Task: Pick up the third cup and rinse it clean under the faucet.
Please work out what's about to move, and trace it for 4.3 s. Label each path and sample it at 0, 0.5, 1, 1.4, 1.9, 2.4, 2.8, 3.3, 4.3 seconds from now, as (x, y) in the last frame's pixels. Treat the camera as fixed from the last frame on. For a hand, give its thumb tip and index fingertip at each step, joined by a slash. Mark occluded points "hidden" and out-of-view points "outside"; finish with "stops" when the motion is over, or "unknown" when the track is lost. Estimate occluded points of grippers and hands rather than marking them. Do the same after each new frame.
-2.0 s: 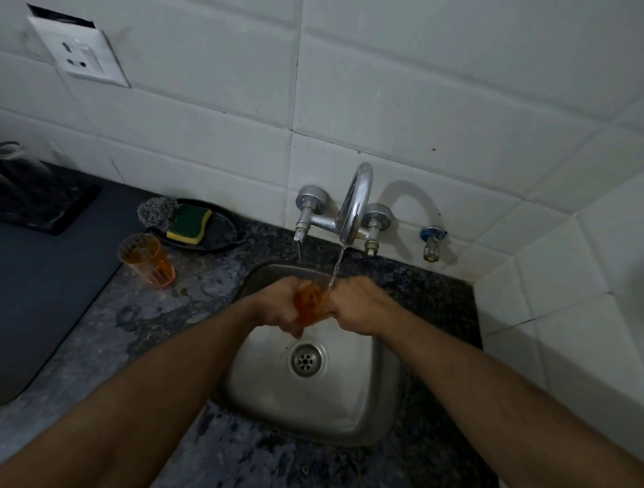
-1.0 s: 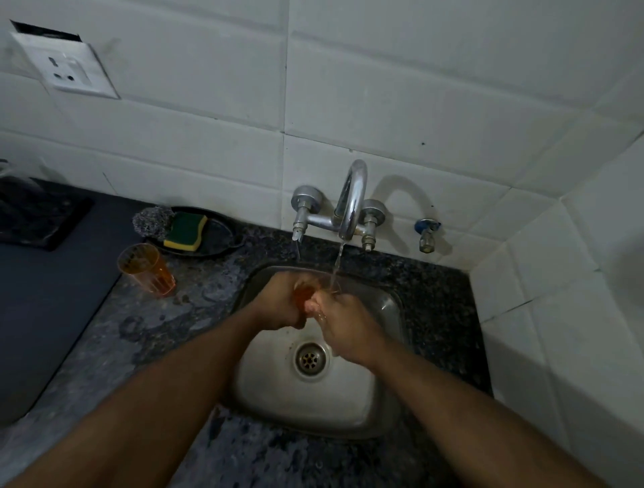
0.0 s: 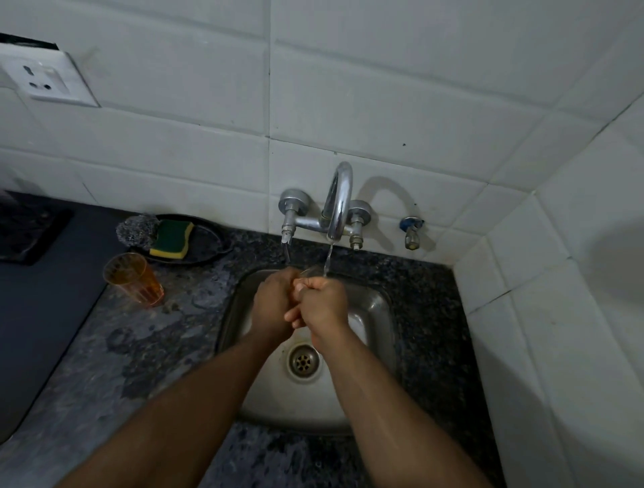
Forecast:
clear ribbed glass cup: (307, 282) (311, 297) (305, 318) (303, 296) (297, 283) (304, 287) (298, 303) (297, 284) (297, 306)
left hand: (299, 285)/(301, 291) (310, 303)/(327, 285) (308, 304)/(311, 318) (296, 283)/(307, 296) (287, 276)/(302, 291) (301, 272)/(314, 284) (297, 289)/(313, 305) (289, 272)/(304, 285) (295, 293)/(302, 305)
right hand: (301, 286)/(292, 288) (306, 292)/(325, 260) (318, 294)/(295, 306) (313, 293)/(325, 287) (304, 299)/(297, 284) (312, 301)/(314, 297) (306, 310)/(310, 308) (314, 299)/(309, 281) (312, 310)/(307, 306)

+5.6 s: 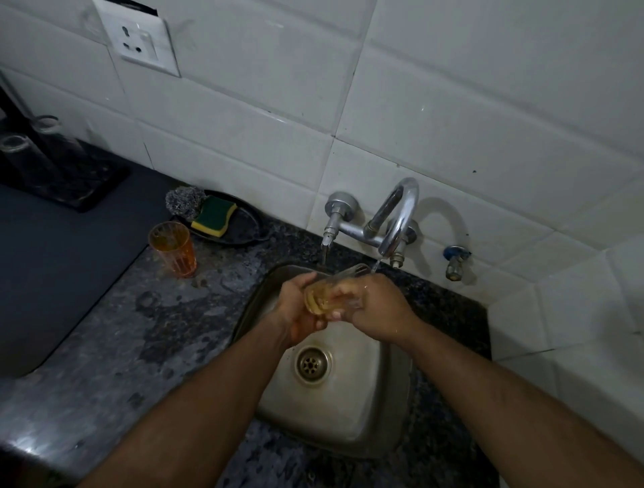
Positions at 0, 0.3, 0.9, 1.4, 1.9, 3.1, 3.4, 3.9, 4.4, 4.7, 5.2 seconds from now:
clear ribbed glass cup: (336, 291) (338, 285) (338, 294) (341, 292) (348, 289) (340, 351) (345, 351) (345, 307) stops
left hand: (318, 274)/(341, 293) (315, 264)/(344, 290) (329, 272)/(338, 286) (328, 279)/(335, 292) (332, 270)/(356, 294) (331, 310)/(332, 319) (342, 320)/(346, 330) (348, 283)/(362, 295) (342, 283)/(354, 295) (339, 290)/(355, 302) (336, 289)/(351, 299)
right hand: (331, 313)/(324, 290) (330, 307)/(322, 283) (337, 319)/(328, 301) (340, 305)/(339, 299) (354, 283)/(375, 269) (337, 330)/(324, 334) (340, 319)/(329, 336) (339, 293)/(346, 279) (357, 287)/(344, 282) (365, 293)/(353, 287) (342, 301)/(348, 286)

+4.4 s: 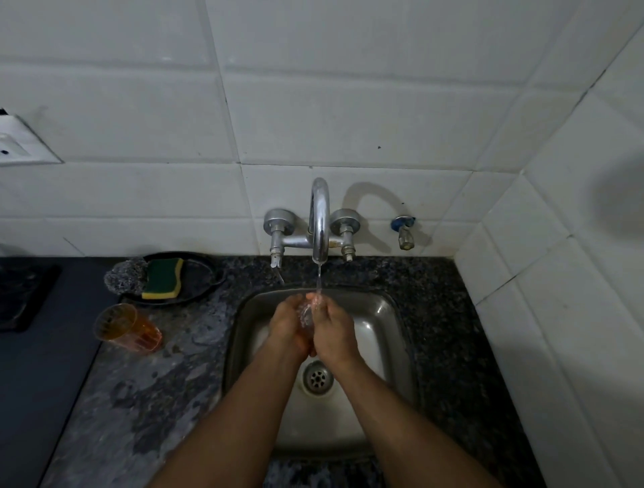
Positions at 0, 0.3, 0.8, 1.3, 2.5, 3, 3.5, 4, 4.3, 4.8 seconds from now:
clear ribbed glass cup: (308, 316) (312, 315) (312, 319) (292, 309) (308, 331) (305, 327) (308, 316) (321, 332) (322, 332) (319, 328)
left hand: (304, 296)/(318, 303) (303, 303)/(321, 309) (301, 304)/(318, 307) (312, 287)/(305, 295) (324, 304)/(323, 311) (318, 295)/(320, 307) (320, 291)/(326, 309) (299, 297)/(328, 313) (295, 305)/(326, 313) (301, 306)/(329, 314)
right hand: (316, 295)/(304, 295) (326, 297)/(314, 296) (307, 314)/(310, 297) (314, 307)/(312, 311) (327, 313)/(316, 337) (321, 312)/(307, 332) (319, 304)/(317, 340) (323, 289)/(316, 330) (326, 288)/(308, 328) (315, 289)/(307, 323)

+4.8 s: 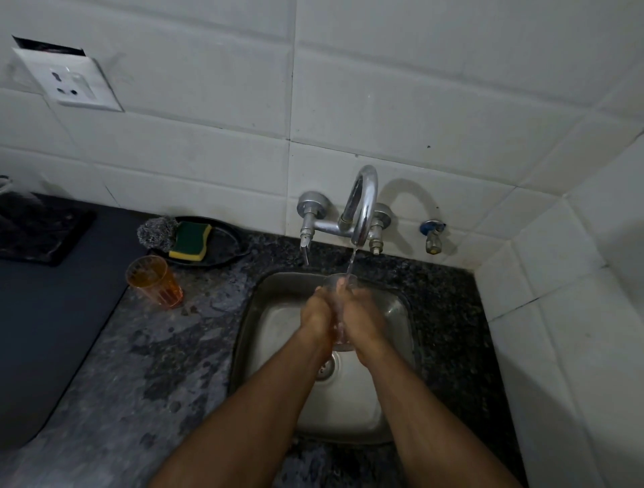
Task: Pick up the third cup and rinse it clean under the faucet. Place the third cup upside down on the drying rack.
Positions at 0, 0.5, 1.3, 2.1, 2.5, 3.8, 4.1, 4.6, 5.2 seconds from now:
clear ribbed glass cup: (339, 312) (329, 294) (334, 317) (336, 307) (353, 333) (339, 312) (338, 314) (338, 333) (129, 351)
chrome faucet handle: (305, 251) (305, 251) (305, 251) (304, 235) (306, 236) (306, 234) (306, 234) (303, 251) (303, 251)
left hand: (325, 289)/(350, 301) (328, 270)/(344, 283) (333, 304)/(342, 285) (295, 243)/(290, 219) (292, 246)/(291, 214) (295, 246)/(291, 213) (293, 248)/(291, 214) (290, 282)/(284, 276) (52, 359)/(41, 371)
right hand: (343, 274)/(328, 305) (326, 277)/(322, 279) (323, 322)/(329, 300) (324, 324)/(335, 296) (336, 344)/(349, 334) (341, 321)/(351, 301) (339, 323)/(348, 303) (335, 338)/(355, 329) (120, 354)/(141, 333)

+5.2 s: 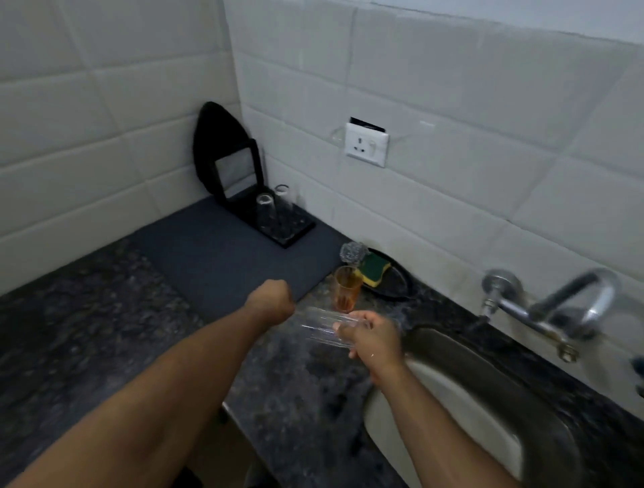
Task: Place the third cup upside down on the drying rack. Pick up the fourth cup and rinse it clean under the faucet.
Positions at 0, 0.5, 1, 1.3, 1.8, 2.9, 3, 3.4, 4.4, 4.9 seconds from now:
clear ribbed glass cup: (332, 327) (282, 233) (296, 204) stops
orange-stained ribbed glass cup: (347, 288) (347, 288) (347, 288) (347, 288) (347, 288) (346, 286) (350, 289) (412, 338) (494, 381) (484, 370)
left hand: (286, 306)/(281, 310) (264, 257)/(255, 246) (279, 261)/(251, 233) (279, 263)/(256, 238) (279, 263)/(256, 236) (314, 320)/(314, 286) (315, 311)/(314, 290) (385, 306)/(380, 305) (481, 331)/(477, 340) (483, 379)/(488, 351)
right hand: (335, 325)/(348, 319) (275, 229)/(293, 220) (290, 203)/(300, 191) (290, 202)/(298, 190) (287, 207)/(298, 185) (335, 295)/(350, 271) (335, 296)/(359, 274) (399, 344)/(419, 319) (490, 387)/(516, 363) (485, 374)/(511, 356)

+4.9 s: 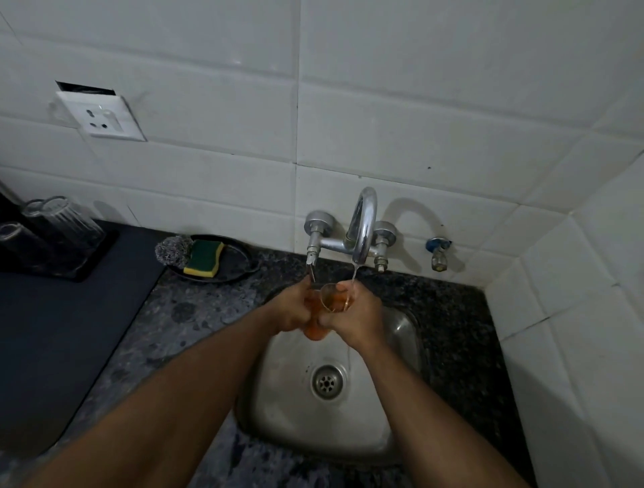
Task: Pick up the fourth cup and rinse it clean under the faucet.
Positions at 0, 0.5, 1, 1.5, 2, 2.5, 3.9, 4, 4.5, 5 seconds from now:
orange-stained ribbed glass cup: (325, 311) (325, 320) (324, 315) (323, 324) (330, 327) (327, 324) (332, 337) (330, 326) (331, 311) (334, 306)
left hand: (320, 325)/(323, 293) (313, 350)/(328, 317) (330, 351)/(326, 312) (320, 357)/(327, 326) (323, 364)/(336, 328) (333, 357)/(331, 322) (316, 374)/(332, 348) (319, 366)/(331, 334) (331, 343)/(330, 310) (333, 330)/(328, 308)
right hand: (317, 321)/(334, 293) (326, 340)/(325, 334) (328, 336)/(324, 330) (329, 349)/(326, 345) (337, 349)/(334, 346) (330, 347)/(327, 345) (341, 345)/(343, 340) (339, 337)/(338, 334) (328, 335)/(339, 333) (328, 334)/(341, 327)

